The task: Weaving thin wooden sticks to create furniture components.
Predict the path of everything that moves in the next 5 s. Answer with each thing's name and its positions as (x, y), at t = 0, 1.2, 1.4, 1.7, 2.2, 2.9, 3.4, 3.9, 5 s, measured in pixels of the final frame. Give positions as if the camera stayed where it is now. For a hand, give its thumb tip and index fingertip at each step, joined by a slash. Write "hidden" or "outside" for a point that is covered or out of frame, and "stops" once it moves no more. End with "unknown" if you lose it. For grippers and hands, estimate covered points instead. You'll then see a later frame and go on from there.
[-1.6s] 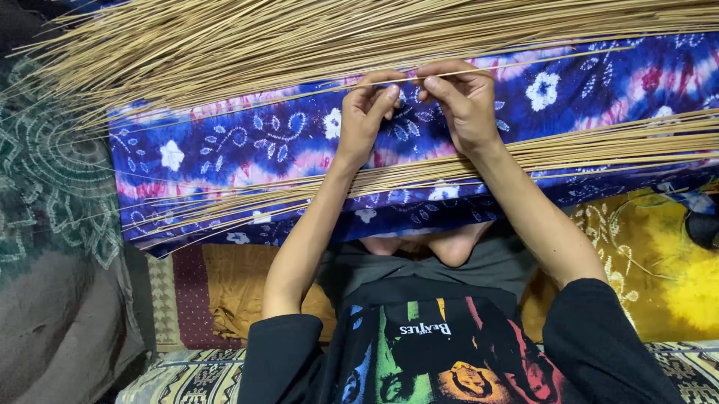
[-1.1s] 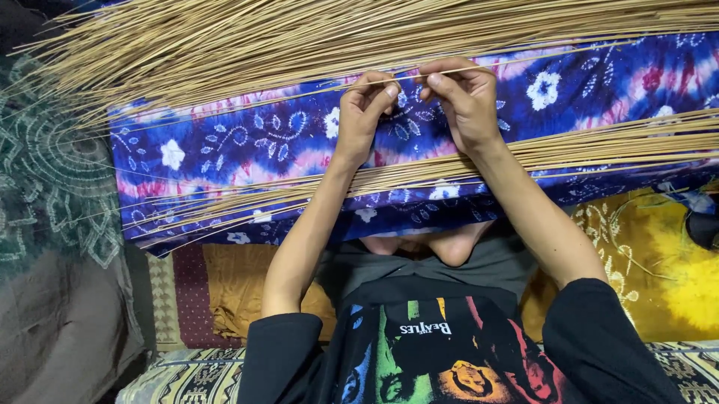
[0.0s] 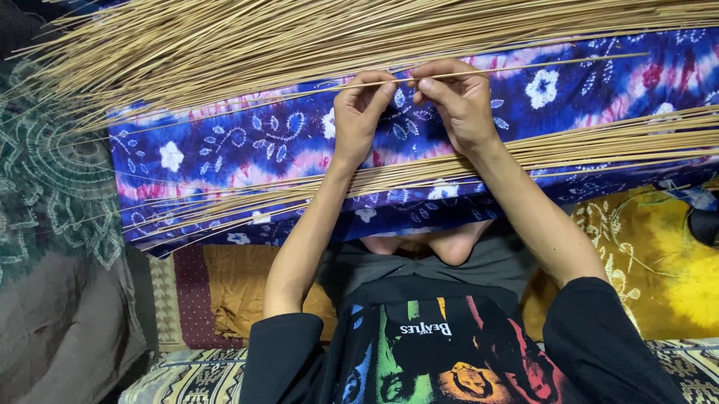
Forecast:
left hand: (392, 88)/(395, 81) (365, 82)/(365, 71) (365, 83)/(365, 71) (378, 86)/(379, 78) (374, 85)/(377, 77) (400, 95)/(399, 88) (380, 87)/(383, 83) (386, 88)/(387, 78) (387, 89)/(388, 80)
right hand: (421, 86)/(420, 69) (455, 68)/(449, 53) (453, 67)/(447, 55) (442, 74)/(438, 64) (448, 69)/(443, 61) (423, 91)/(418, 77) (442, 76)/(436, 66) (423, 84)/(421, 72) (425, 83)/(420, 75)

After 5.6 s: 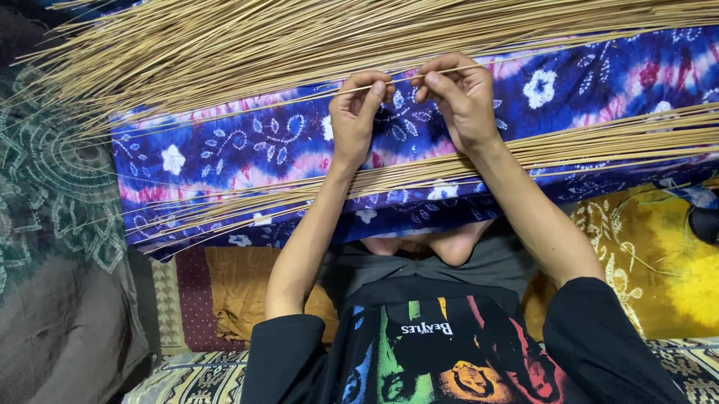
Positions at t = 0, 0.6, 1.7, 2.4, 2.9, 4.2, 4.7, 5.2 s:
left hand: (384, 88)/(387, 78) (386, 91)/(387, 81) (394, 94)/(391, 86) (390, 94)/(387, 88) (388, 95)/(392, 100) (404, 102)/(396, 91) (396, 95)/(395, 88) (385, 87)/(366, 64)

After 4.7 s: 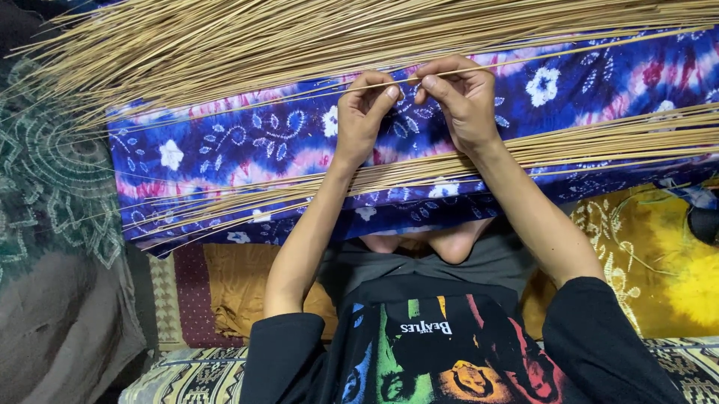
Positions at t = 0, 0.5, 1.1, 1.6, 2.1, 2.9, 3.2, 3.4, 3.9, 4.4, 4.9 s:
left hand: (397, 93)/(396, 86) (385, 86)/(367, 62) (396, 94)/(403, 90) (314, 76)/(306, 62) (371, 81)/(373, 72) (372, 82)/(377, 74) (388, 89)/(394, 80) (380, 85)/(385, 79) (374, 84)/(380, 79) (390, 89)/(394, 81) (381, 87)/(386, 82)
right hand: (424, 85)/(424, 71) (430, 77)/(432, 67) (432, 77)/(431, 67) (446, 66)/(445, 56) (445, 66)/(444, 57) (437, 70)/(438, 59) (425, 80)/(425, 68) (440, 70)/(432, 64) (448, 62)/(435, 61) (423, 79)/(422, 69) (426, 78)/(412, 79)

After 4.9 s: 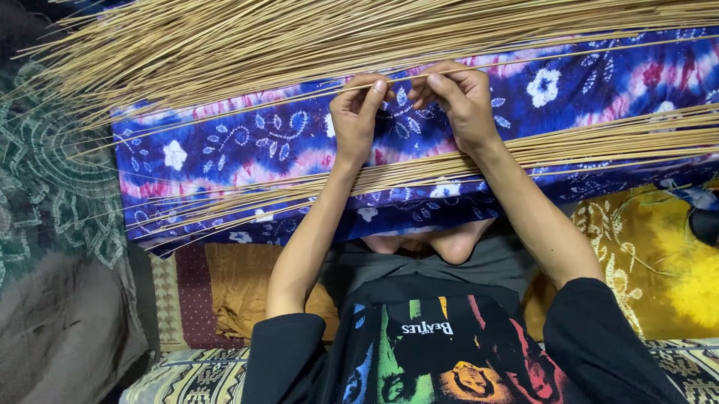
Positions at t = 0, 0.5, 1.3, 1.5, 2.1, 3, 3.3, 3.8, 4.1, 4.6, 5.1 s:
thin wooden stick: (393, 80) (394, 77) (394, 77) (394, 77) (399, 75) (400, 73) (403, 78) (407, 82) stops
left hand: (384, 87)/(388, 81) (377, 86)/(381, 79) (374, 85)/(379, 79) (378, 87)/(382, 80) (378, 84)/(385, 76) (346, 88)/(350, 82) (379, 98)/(376, 82) (399, 91)/(397, 80) (395, 86)/(398, 84) (400, 94)/(401, 83) (399, 95)/(397, 86)
right hand: (428, 78)/(415, 79) (435, 76)/(419, 85) (434, 81)/(417, 84) (433, 77)/(418, 76) (437, 70)/(435, 61) (442, 67)/(437, 59) (429, 79)/(427, 70) (421, 83)/(417, 74) (421, 85)/(417, 78) (426, 82)/(423, 74) (421, 88)/(415, 79)

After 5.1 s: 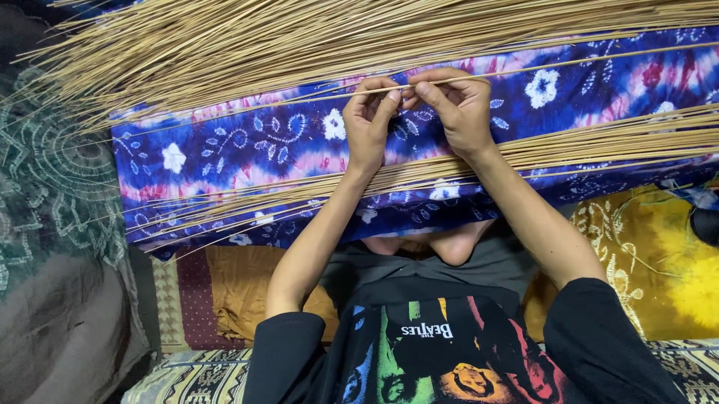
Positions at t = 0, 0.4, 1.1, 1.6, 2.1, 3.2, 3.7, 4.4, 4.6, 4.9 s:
thin wooden stick: (407, 86) (408, 91) (407, 83) (412, 76) (407, 83) (414, 80) (417, 83) (426, 83) (429, 78) (433, 75)
left hand: (397, 97)/(394, 87) (392, 98)/(392, 92) (391, 97)/(396, 91) (352, 85)/(359, 88) (375, 97)/(379, 87) (353, 93)/(359, 84) (362, 95)/(369, 88) (377, 99)/(384, 88) (362, 94)/(369, 84) (341, 90)/(357, 86)
right hand: (418, 90)/(412, 81) (413, 95)/(408, 87) (425, 83)/(420, 76) (443, 70)/(437, 65) (421, 82)/(419, 74) (439, 73)/(437, 66) (430, 78)/(428, 74) (425, 85)/(422, 78) (437, 76)/(436, 70) (448, 71)/(447, 65)

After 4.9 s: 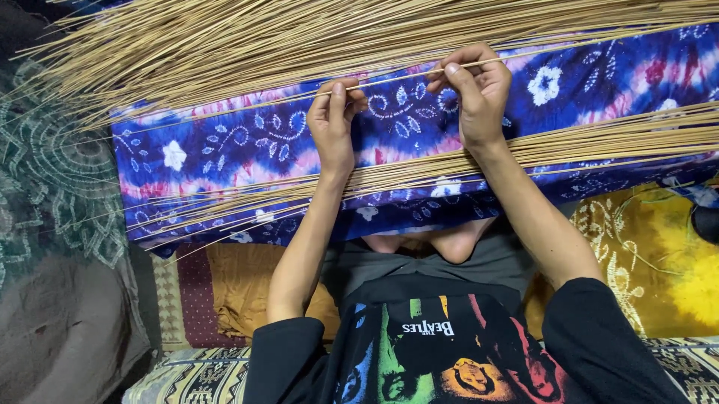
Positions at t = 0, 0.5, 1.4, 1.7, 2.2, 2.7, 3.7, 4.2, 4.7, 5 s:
thin wooden stick: (433, 72) (436, 80) (440, 78) (443, 72) (442, 80) (446, 73) (446, 69) (445, 69) (447, 66) (449, 72)
left hand: (339, 88)/(355, 83) (373, 95)/(386, 90) (373, 93)/(388, 89) (347, 87)/(357, 80) (378, 100)/(387, 88) (308, 89)/(335, 85) (339, 90)/(357, 81) (342, 91)/(353, 83) (335, 88)/(346, 82) (367, 98)/(364, 84)
right hand: (448, 68)/(447, 61) (427, 82)/(425, 78) (423, 83)/(421, 76) (438, 72)/(434, 68) (419, 88)/(417, 81) (433, 76)/(432, 70) (430, 77)/(428, 67) (430, 76)/(426, 67) (435, 72)/(432, 63) (422, 84)/(418, 73)

